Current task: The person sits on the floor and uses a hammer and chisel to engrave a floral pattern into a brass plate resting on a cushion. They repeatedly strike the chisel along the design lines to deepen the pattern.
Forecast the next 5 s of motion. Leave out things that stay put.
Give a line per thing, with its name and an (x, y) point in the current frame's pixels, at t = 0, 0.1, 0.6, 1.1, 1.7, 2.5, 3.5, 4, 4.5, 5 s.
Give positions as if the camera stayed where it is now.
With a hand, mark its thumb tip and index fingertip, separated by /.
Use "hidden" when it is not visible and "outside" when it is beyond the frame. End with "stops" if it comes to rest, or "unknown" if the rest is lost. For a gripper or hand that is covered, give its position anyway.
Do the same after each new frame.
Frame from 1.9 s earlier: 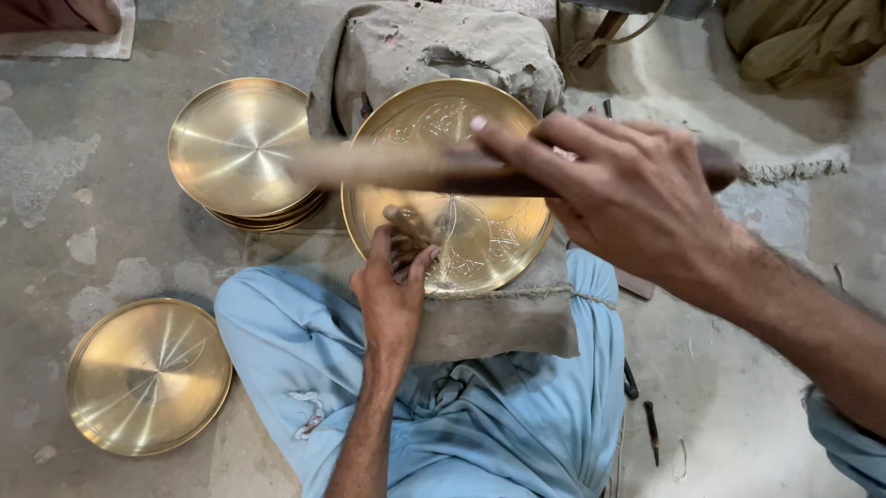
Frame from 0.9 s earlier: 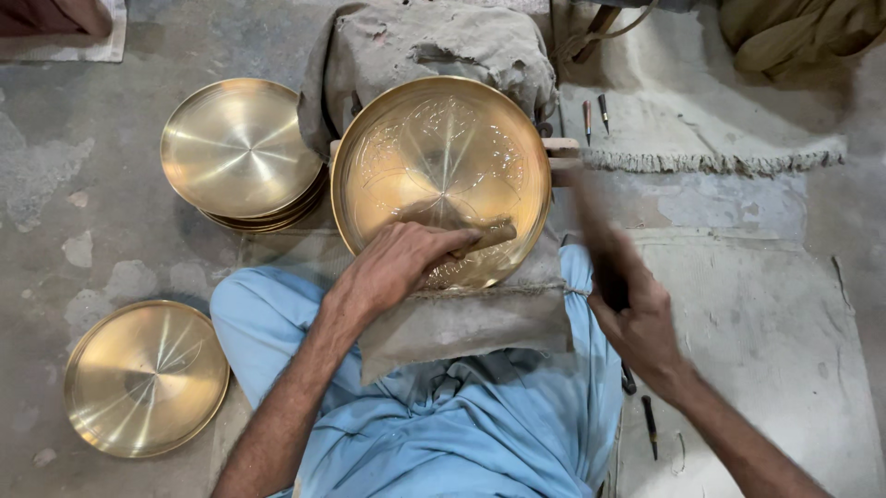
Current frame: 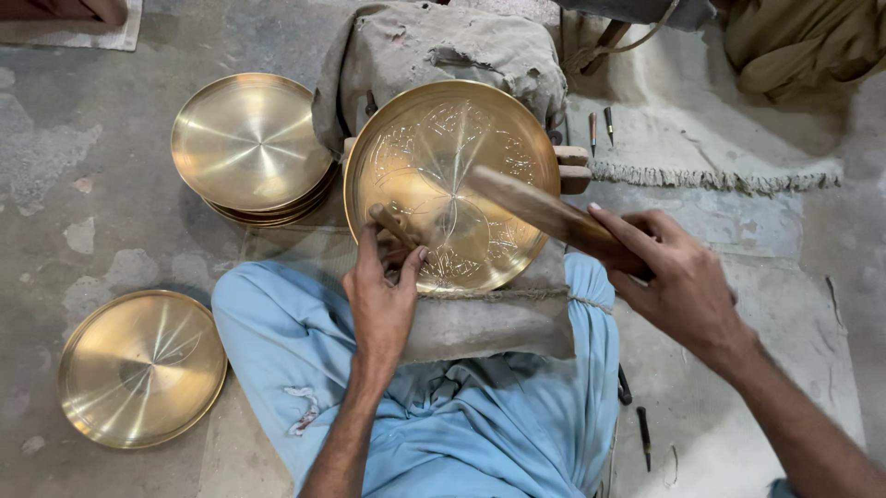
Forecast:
long wooden mallet stick: (588, 232) (592, 227) (528, 159) (496, 166) (570, 167) (575, 158) (521, 402) (507, 409) stops
small engraving chisel: (397, 231) (396, 232) (399, 236) (397, 240) (402, 243) (410, 240) (225, 315) (250, 324) (239, 328) (269, 299)
left hand: (421, 249)/(392, 218) (421, 250)/(389, 220) (424, 251)/(396, 230) (426, 253)/(391, 229) (429, 254)/(393, 235) (435, 256)/(400, 232) (264, 315)/(223, 302) (260, 309)/(261, 307) (245, 298)/(256, 293) (278, 279)/(265, 268)
right hand: (613, 273)/(597, 210) (608, 253)/(583, 198) (552, 185)/(517, 130) (525, 179)/(471, 130) (534, 186)/(471, 158) (552, 174)/(486, 152) (542, 421)/(499, 377) (541, 281)/(540, 270) (522, 207)/(521, 212) (521, 206)/(522, 216)

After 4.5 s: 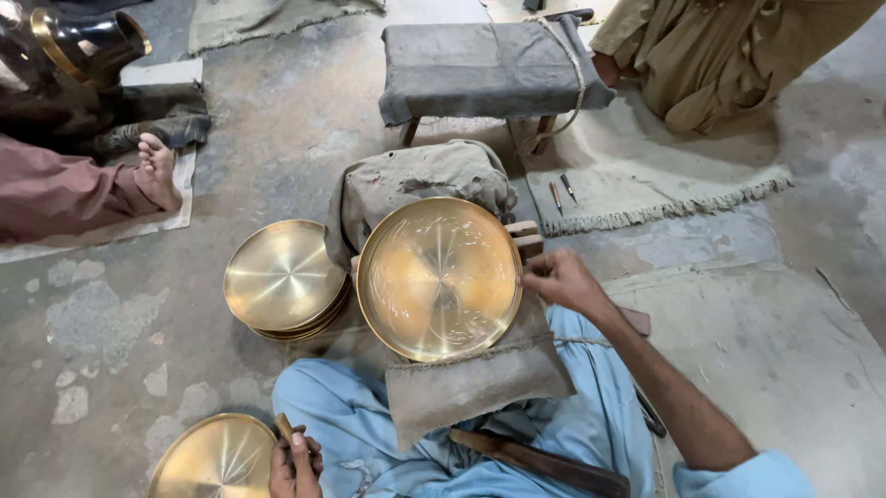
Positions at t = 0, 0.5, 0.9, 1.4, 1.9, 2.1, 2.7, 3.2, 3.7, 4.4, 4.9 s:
long wooden mallet stick: (540, 462) (540, 462) (540, 462) (528, 452) (615, 408) (626, 339) (616, 313) (619, 316) (617, 318) (616, 322) (611, 323)
small engraving chisel: (291, 437) (313, 405) (356, 354) (458, 296) (488, 299) (494, 300) (500, 302) (505, 303) (503, 305) (504, 309) (507, 312)
left hand: (293, 408)/(301, 402) (319, 385)/(306, 378) (376, 361)/(349, 339) (471, 329)/(455, 284) (484, 326)/(486, 290) (485, 329)/(490, 294) (491, 329)/(496, 295) (490, 327)/(501, 293) (489, 334)/(499, 297) stops
right hand: (513, 274)/(514, 278) (512, 273)/(516, 281) (543, 361)/(556, 372) (546, 486)/(549, 451) (647, 445)/(616, 404) (619, 384)/(627, 340) (630, 347)/(605, 291) (634, 346)/(607, 291) (632, 349)/(611, 296) (638, 350)/(619, 303) (631, 354)/(622, 309)

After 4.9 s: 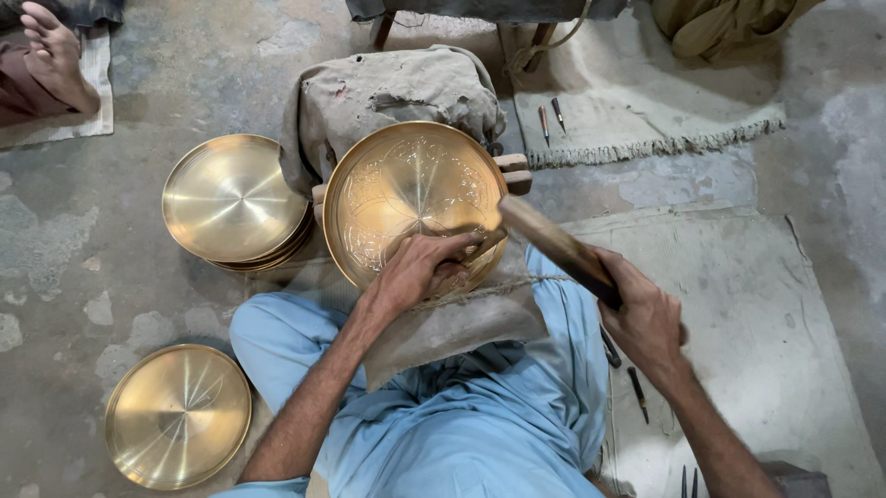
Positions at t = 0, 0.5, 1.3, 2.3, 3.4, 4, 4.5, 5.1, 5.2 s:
long wooden mallet stick: (590, 268) (583, 272) (596, 273) (581, 314) (583, 327) (571, 348) (554, 343) (574, 347) (549, 341)
small engraving chisel: (482, 248) (482, 251) (482, 259) (484, 270) (482, 283) (482, 287) (480, 290) (473, 290) (473, 289)
left hand: (461, 273)/(479, 233) (459, 278)/(478, 237) (460, 282)/(478, 243) (457, 289)/(480, 255) (450, 291)/(482, 267) (453, 294)/(482, 275) (449, 298)/(478, 277) (443, 297)/(471, 273) (443, 295)/(471, 273)
right hand: (600, 294)/(598, 250) (599, 301)/(600, 259) (590, 306)/(603, 274) (590, 344)/(592, 304) (574, 353)/(593, 323) (568, 367)/(576, 327) (560, 375)/(571, 338) stops

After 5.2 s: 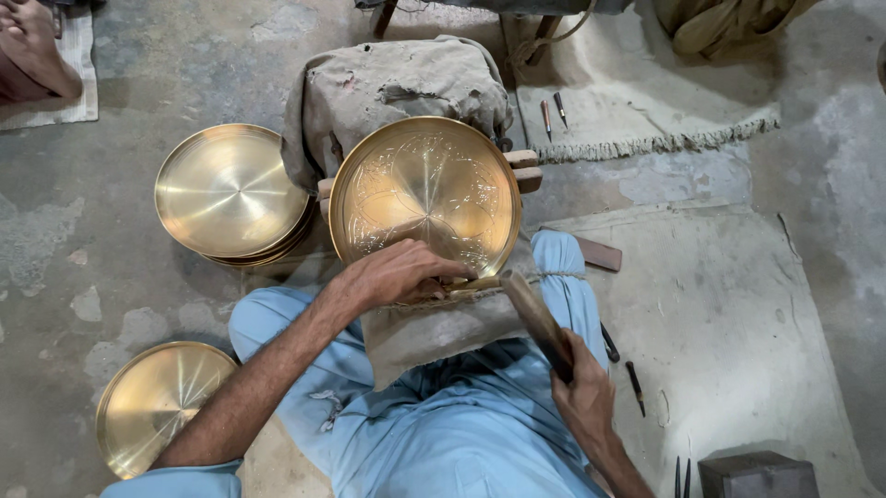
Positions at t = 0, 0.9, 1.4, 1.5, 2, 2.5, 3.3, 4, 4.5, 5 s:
long wooden mallet stick: (548, 336) (580, 302) (627, 311) (620, 320) (597, 244) (520, 189) (501, 161) stops
small engraving chisel: (473, 285) (465, 269) (344, 230) (333, 234) (361, 223) (378, 216) (375, 219) (378, 224) stops
left hand: (443, 291)/(472, 269) (431, 284)/(460, 255) (369, 257)/(337, 222) (362, 260)/(329, 226) (383, 245)/(351, 212) (390, 243)/(366, 204) (387, 245)/(370, 210) (391, 246)/(369, 212) stops
right hand: (556, 364)/(570, 330) (560, 333)/(571, 310) (573, 330)/(592, 315) (561, 330)/(578, 318) (579, 278)/(587, 256) (541, 227)/(528, 172) (517, 177)/(480, 136) (513, 173)/(469, 145) stops

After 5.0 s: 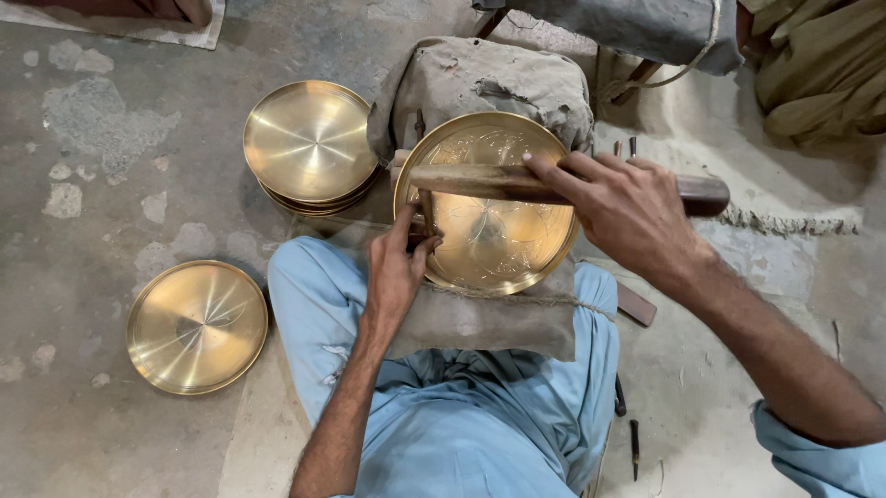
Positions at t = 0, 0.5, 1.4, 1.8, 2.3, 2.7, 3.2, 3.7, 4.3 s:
long wooden mallet stick: (568, 187) (564, 186) (538, 173) (558, 186) (533, 167) (550, 186) (548, 187) (518, 182) (545, 186)
small engraving chisel: (428, 213) (425, 217) (423, 226) (423, 231) (421, 231) (418, 237) (416, 238) (415, 241) (416, 247)
left hand: (436, 236)/(423, 201) (433, 237)/(421, 205) (436, 243)/(416, 211) (435, 247)/(415, 213) (437, 247)/(416, 216) (433, 253)/(412, 231) (437, 251)/(413, 228) (440, 254)/(411, 228) (442, 261)/(410, 237)
right hand: (578, 192)/(538, 162) (574, 186)/(525, 157) (556, 185)/(524, 139) (563, 191)/(509, 161) (564, 186)/(520, 133) (547, 196)/(493, 165) (542, 197)/(490, 161) (539, 188)/(485, 151) (527, 198)/(478, 170)

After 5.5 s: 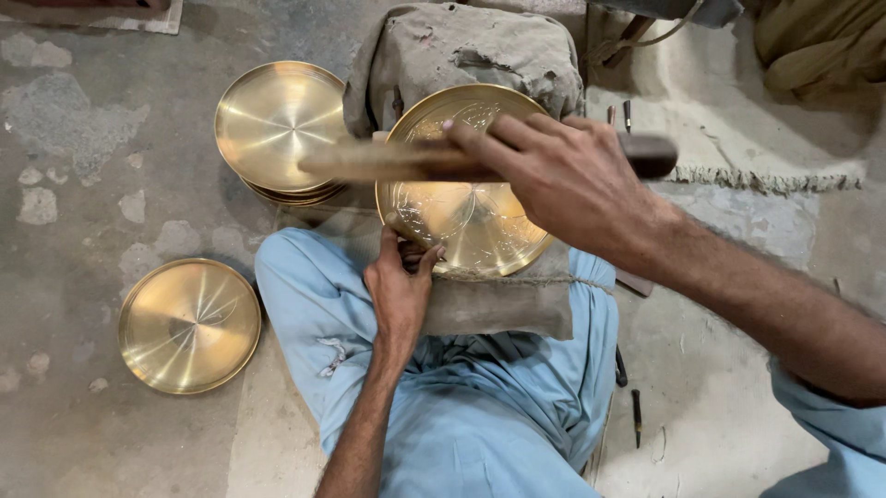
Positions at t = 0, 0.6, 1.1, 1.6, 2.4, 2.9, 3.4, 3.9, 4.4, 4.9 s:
long wooden mallet stick: (487, 159) (508, 164) (516, 157) (533, 150) (568, 166) (560, 160) (561, 161) (558, 158) (551, 148) (509, 129)
small engraving chisel: (410, 234) (413, 233) (419, 227) (426, 221) (423, 198) (425, 197) (421, 201) (419, 203) (417, 200) (421, 207)
left hand: (441, 245)/(409, 223) (444, 244)/(410, 219) (446, 244)/(417, 222) (451, 240)/(422, 215) (435, 213)/(420, 172) (438, 214)/(420, 174) (435, 212)/(419, 176) (437, 210)/(417, 177) (438, 215)/(417, 183) (438, 218)/(423, 189)
right hand: (510, 166)/(458, 123) (533, 170)/(476, 132) (545, 166)/(498, 124) (565, 175)/(525, 119) (580, 190)/(557, 137) (575, 182)/(544, 130) (575, 163)/(520, 130) (571, 156)/(514, 129) (567, 160)/(520, 118) (558, 167)/(525, 98)

